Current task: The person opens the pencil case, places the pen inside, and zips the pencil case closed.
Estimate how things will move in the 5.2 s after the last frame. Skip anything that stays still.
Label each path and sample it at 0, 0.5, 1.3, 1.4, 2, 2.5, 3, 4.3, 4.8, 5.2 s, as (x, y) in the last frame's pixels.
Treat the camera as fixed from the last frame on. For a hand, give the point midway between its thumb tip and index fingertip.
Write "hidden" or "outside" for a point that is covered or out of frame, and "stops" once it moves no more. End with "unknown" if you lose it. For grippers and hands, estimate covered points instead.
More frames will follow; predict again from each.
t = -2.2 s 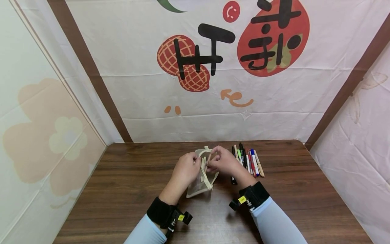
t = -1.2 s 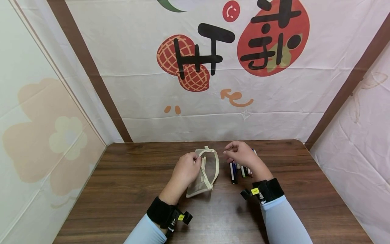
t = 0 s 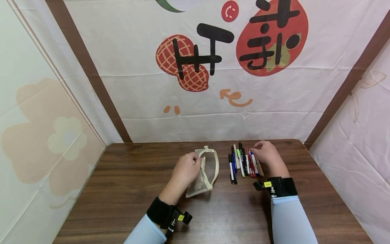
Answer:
beige pen: (260, 167) (259, 164) (259, 165) (259, 165) (259, 163) (255, 156) (250, 148) (211, 162) (206, 166) (207, 167)
right hand: (245, 149) (250, 156) (247, 160) (247, 160) (249, 159) (247, 150) (243, 137) (204, 154) (199, 161) (213, 153)

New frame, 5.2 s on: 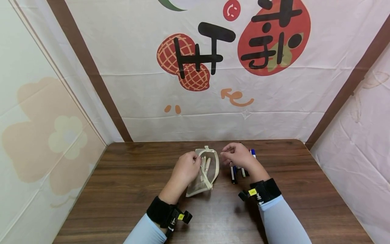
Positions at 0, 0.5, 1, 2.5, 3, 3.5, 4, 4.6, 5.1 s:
white marker with blue cap: (254, 154) (254, 154) (257, 163) (254, 156) (238, 154) (227, 158) (214, 164) (203, 169) (201, 169)
right hand: (214, 153) (235, 150) (246, 157) (245, 156) (229, 148) (218, 148) (207, 153) (196, 162) (205, 160)

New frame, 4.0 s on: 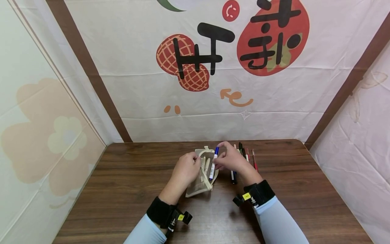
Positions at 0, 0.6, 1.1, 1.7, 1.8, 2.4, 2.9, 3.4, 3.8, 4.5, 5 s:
white marker with blue cap: (214, 164) (203, 169) stops
slim red pen: (255, 162) (255, 162) (255, 162) (255, 162) (255, 162) (256, 165) (256, 165) (256, 165) (256, 164) (246, 157) (232, 160)
right hand: (207, 154) (196, 162) (205, 160) (226, 150) (229, 149) (244, 154) (245, 158) (245, 160) (246, 160) (238, 145) (224, 146)

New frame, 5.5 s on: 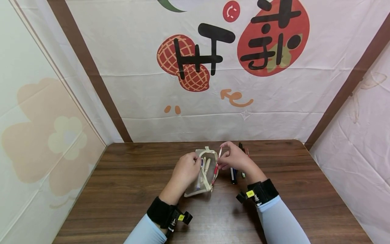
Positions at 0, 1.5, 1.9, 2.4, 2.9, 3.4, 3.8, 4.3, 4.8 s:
slim red pen: (216, 169) (203, 175) (202, 176) (201, 179) stops
right hand: (211, 153) (197, 164) (197, 168) (208, 158) (230, 152) (240, 158) (242, 161) (242, 162) (244, 158)

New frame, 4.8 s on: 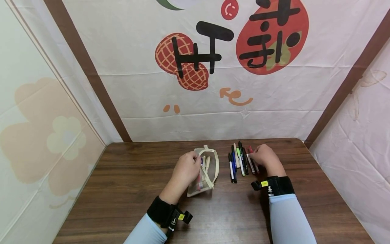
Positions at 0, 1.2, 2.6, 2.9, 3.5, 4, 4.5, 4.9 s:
white pen with red cap: (254, 159) (233, 153) (204, 166) (202, 169) (201, 173) hidden hidden hidden
right hand: (243, 157) (226, 142) (198, 160) (195, 163) (196, 169) (214, 154) (234, 149) (241, 151)

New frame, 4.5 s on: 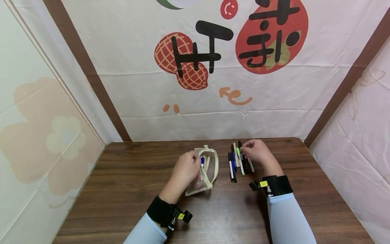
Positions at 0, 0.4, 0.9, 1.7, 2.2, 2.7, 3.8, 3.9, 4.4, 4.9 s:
white marker with brown cap: (250, 164) (250, 164) (250, 162) (252, 161) (248, 158) (233, 154) (207, 167) (206, 168) (204, 166) (204, 166)
right hand: (234, 148) (240, 151) (241, 155) (242, 155) (240, 146) (226, 143) (201, 161) (199, 162) (200, 164) (215, 153)

